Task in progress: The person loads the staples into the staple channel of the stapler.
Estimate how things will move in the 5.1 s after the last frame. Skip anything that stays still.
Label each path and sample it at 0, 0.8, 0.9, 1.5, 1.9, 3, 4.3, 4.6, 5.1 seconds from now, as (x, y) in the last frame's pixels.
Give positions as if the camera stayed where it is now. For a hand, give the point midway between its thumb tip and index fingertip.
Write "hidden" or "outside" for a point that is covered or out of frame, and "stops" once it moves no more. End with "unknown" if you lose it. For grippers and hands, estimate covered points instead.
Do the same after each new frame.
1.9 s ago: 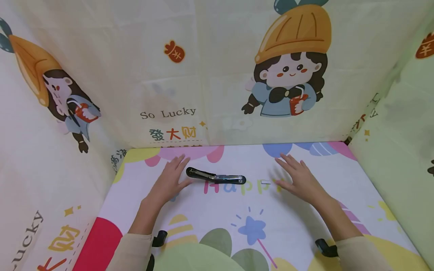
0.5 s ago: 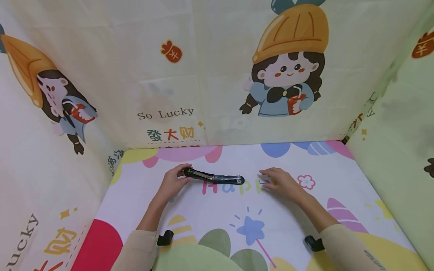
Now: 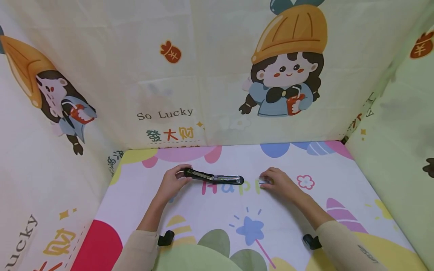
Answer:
small silver strip of staples: (262, 182) (262, 182) (262, 182) (256, 179) (247, 176) (224, 177) stops
right hand: (261, 184) (262, 185) (262, 184) (256, 183) (246, 180) (222, 179) stops

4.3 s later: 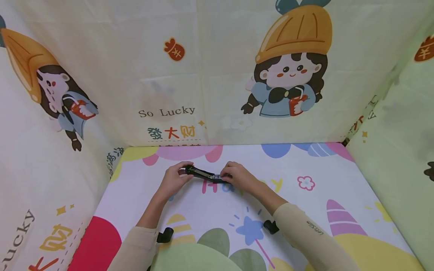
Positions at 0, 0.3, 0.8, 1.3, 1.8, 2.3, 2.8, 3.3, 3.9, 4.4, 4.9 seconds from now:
small silver strip of staples: (222, 176) (223, 177) (223, 176) (225, 177) (227, 177) (229, 177) stops
left hand: (191, 172) (192, 171) (192, 172) (192, 171) (191, 171) (192, 171) (192, 171) (192, 171) (192, 171) (194, 170) (200, 168)
right hand: (221, 180) (221, 180) (221, 180) (221, 181) (222, 182) (226, 182) (232, 182) (234, 181) (239, 181) stops

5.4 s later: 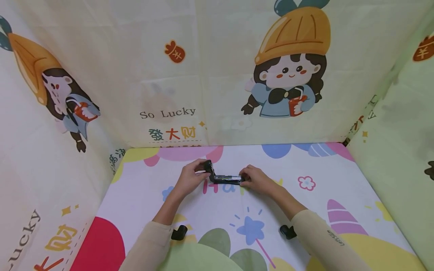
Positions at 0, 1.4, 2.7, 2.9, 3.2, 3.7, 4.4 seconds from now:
black stapler: (221, 178) (230, 176) (233, 177) stops
left hand: (209, 170) (230, 173) (233, 177) stops

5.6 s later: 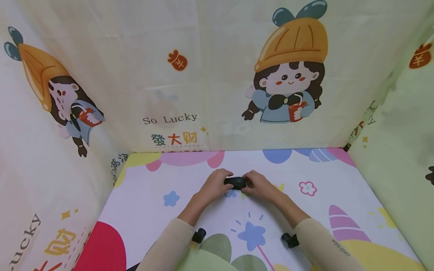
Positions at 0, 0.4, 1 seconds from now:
left hand: (233, 182) (231, 179) (216, 169)
right hand: (242, 187) (244, 183) (252, 170)

